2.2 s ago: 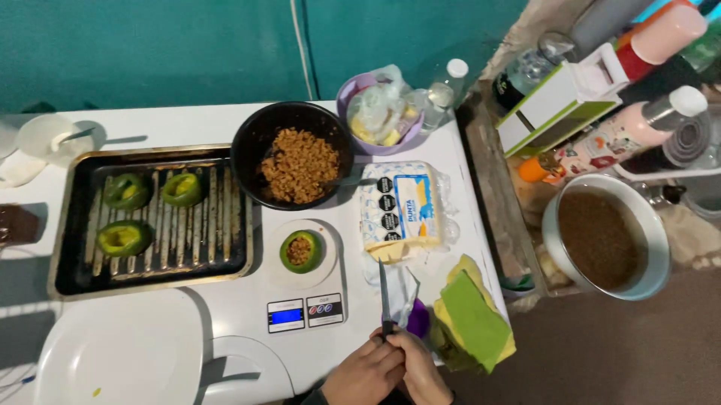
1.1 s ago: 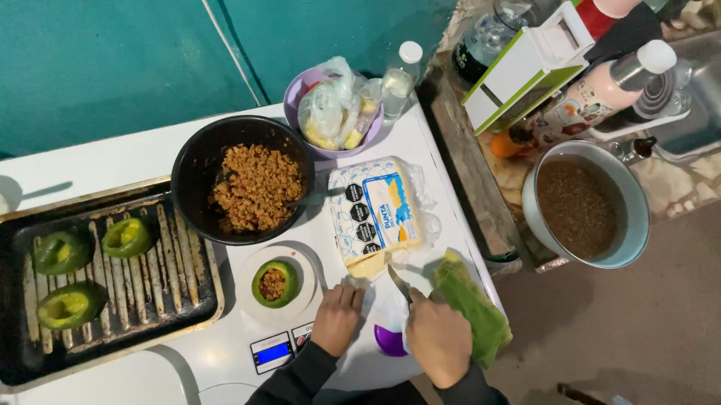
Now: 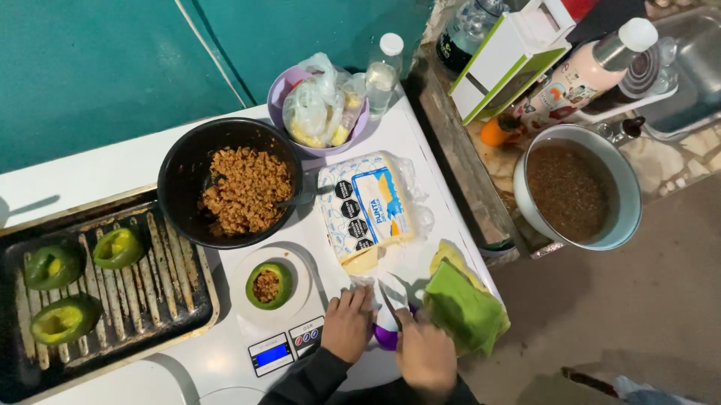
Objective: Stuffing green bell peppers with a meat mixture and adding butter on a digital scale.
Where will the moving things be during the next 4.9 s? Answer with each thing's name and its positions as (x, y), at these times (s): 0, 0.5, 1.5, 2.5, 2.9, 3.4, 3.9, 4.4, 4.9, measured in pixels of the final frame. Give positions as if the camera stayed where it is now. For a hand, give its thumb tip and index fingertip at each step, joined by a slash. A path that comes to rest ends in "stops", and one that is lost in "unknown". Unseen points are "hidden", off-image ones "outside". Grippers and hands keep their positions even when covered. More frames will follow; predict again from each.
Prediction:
black-handled knife: (395, 315) (388, 292) (387, 292) (386, 297) (393, 291) (404, 294) (410, 301) (422, 301) (429, 310)
small piece of butter: hidden hidden hidden hidden hidden (379, 263) (382, 264) (370, 296) (366, 292)
left hand: (375, 314)/(368, 284) (373, 318)/(369, 285) (369, 319)/(365, 287) (369, 312)/(368, 286) (364, 279)/(369, 257) (357, 284)/(364, 263) (370, 290)/(382, 266) (372, 298)/(364, 290) (358, 292)/(362, 294)
right hand: (405, 335)/(403, 319) (393, 325)/(389, 288) (393, 321)/(387, 288) (389, 318)/(381, 282) (396, 306)/(388, 281) (406, 310)/(400, 285) (418, 321)/(407, 293) (444, 321)/(425, 300) (438, 325)/(430, 303)

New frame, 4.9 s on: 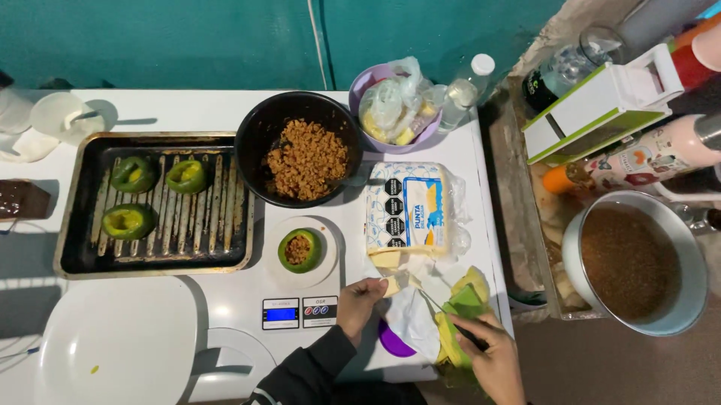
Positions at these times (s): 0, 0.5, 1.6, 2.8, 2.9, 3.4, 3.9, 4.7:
black-handled knife: (451, 320) (438, 311) (447, 308) (446, 307) (445, 305) (446, 305) (438, 312) (438, 314)
small piece of butter: (392, 286) (386, 278) (384, 278) (408, 287) (397, 284) (336, 269) (303, 249) (303, 251)
left hand: (385, 283)/(388, 286) (383, 282)/(384, 283) (378, 280)/(378, 279) (401, 288)/(400, 293) (390, 287)/(388, 289) (328, 275)/(325, 274) (299, 249)/(294, 243) (311, 266)/(301, 252)
right hand: (456, 337)/(454, 314) (443, 328)/(446, 311) (447, 324)/(448, 308) (454, 329)/(452, 316) (453, 326)/(454, 315) (449, 320)/(453, 308) (444, 324)/(447, 313) (445, 326)/(448, 314)

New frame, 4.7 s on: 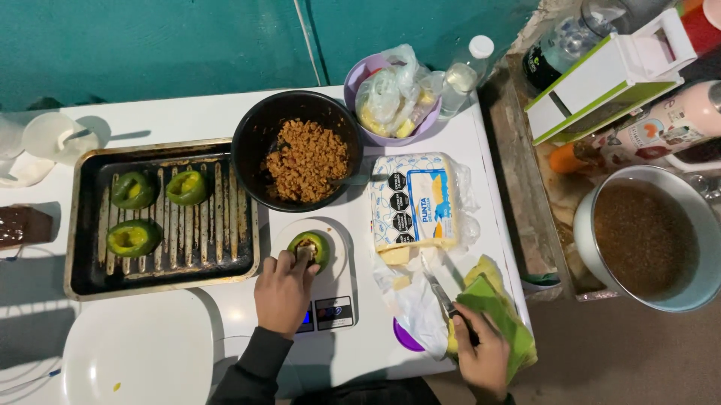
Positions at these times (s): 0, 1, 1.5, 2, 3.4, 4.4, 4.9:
black-handled knife: (447, 306) (428, 320) (440, 312) (423, 303) (450, 280) (448, 319) (422, 272)
small piece of butter: hidden hidden hidden hidden (394, 248) (384, 300) (305, 297)
left hand: (316, 267)/(304, 254) (399, 299)/(400, 286) (412, 280)/(411, 273) (405, 274)/(398, 274) (391, 256)/(389, 241) (384, 304)/(378, 285) (300, 308)/(287, 289)
right hand: (455, 318)/(457, 305) (437, 342)/(436, 321) (447, 337)/(448, 313) (431, 330)/(425, 304) (464, 300)/(455, 288) (468, 337)/(463, 321) (420, 293)/(429, 280)

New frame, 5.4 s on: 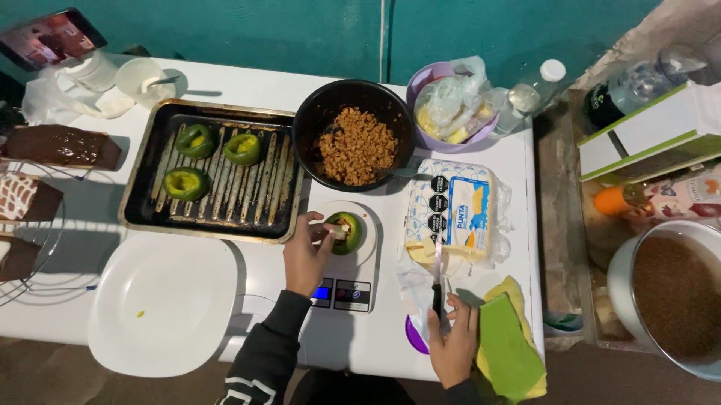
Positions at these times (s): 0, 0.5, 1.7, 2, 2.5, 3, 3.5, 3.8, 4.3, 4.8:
metal spoon: (406, 173) (406, 173) (406, 173) (406, 173) (406, 173) (401, 173) (361, 156) (352, 165) (345, 176) (365, 176)
left hand: (330, 235)/(317, 217) (328, 237)/(332, 231) (206, 229)/(211, 220) (188, 245)/(195, 236) (206, 236)/(213, 228) (288, 188)/(273, 166) (313, 178)/(287, 149) (311, 182)/(289, 153) (309, 191)/(292, 158) (304, 197)/(289, 167)
right hand: (431, 312)/(449, 295) (430, 314)/(450, 293) (354, 289)/(371, 281) (356, 287)/(373, 281) (354, 285)/(373, 273) (381, 157)/(404, 156) (361, 153)/(358, 148) (344, 155)/(342, 151) (340, 162)/(340, 161) (363, 166)/(362, 165)

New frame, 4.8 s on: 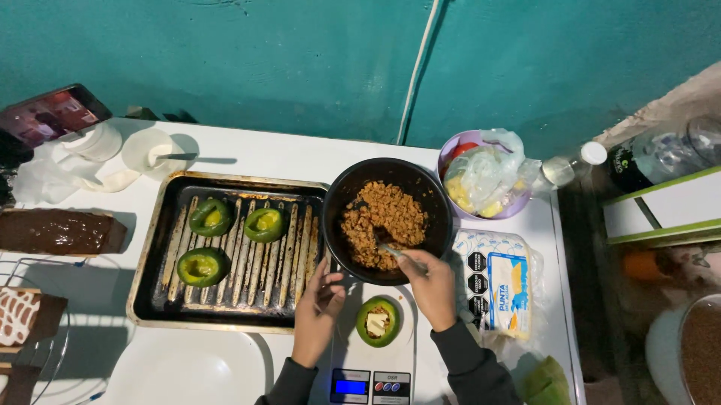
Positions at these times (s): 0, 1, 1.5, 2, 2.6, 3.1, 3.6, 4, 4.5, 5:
metal spoon: (398, 254) (415, 345) (402, 341) (403, 340) (403, 347) (411, 340) (409, 348) (412, 346) (411, 340) (407, 338)
left hand: (342, 294)/(324, 259) (380, 370)/(367, 290) (383, 362)/(369, 289) (383, 362)/(367, 288) (384, 359)/(360, 287) (383, 361)/(356, 288) stops
right hand: (405, 258)/(403, 254) (420, 358)/(422, 344) (417, 366)/(415, 352) (419, 361)/(415, 349) (410, 371)/(408, 361) (419, 363)/(417, 351) (422, 372)/(418, 351) (428, 369)/(419, 346) (425, 359)/(416, 341) (421, 352)/(410, 336)

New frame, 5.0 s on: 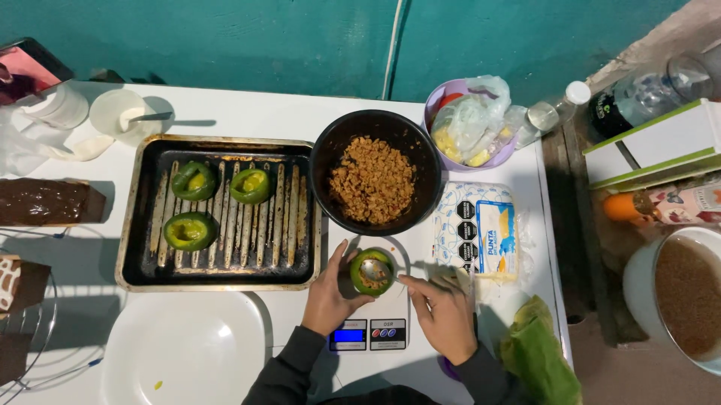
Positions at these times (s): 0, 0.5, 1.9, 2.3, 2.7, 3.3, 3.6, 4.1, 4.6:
metal spoon: (400, 280) (418, 270) (404, 291) (398, 294) (397, 291) (401, 285) (398, 288) (414, 260) (376, 220)
left hand: (374, 302)/(345, 240) (374, 302)/(344, 240) (373, 300)/(343, 240) (374, 301)/(343, 240) (373, 300)/(343, 241) (373, 300)/(343, 239) (376, 301)/(348, 238) (377, 303)/(346, 238) (374, 277)/(329, 223)
right hand: (414, 288)/(403, 275) (432, 281)/(425, 271) (420, 313)/(414, 292) (415, 307)/(408, 291) (413, 302)/(406, 288) (414, 298)/(409, 284) (413, 303)/(408, 288) (429, 274)/(424, 263) (386, 226)/(378, 216)

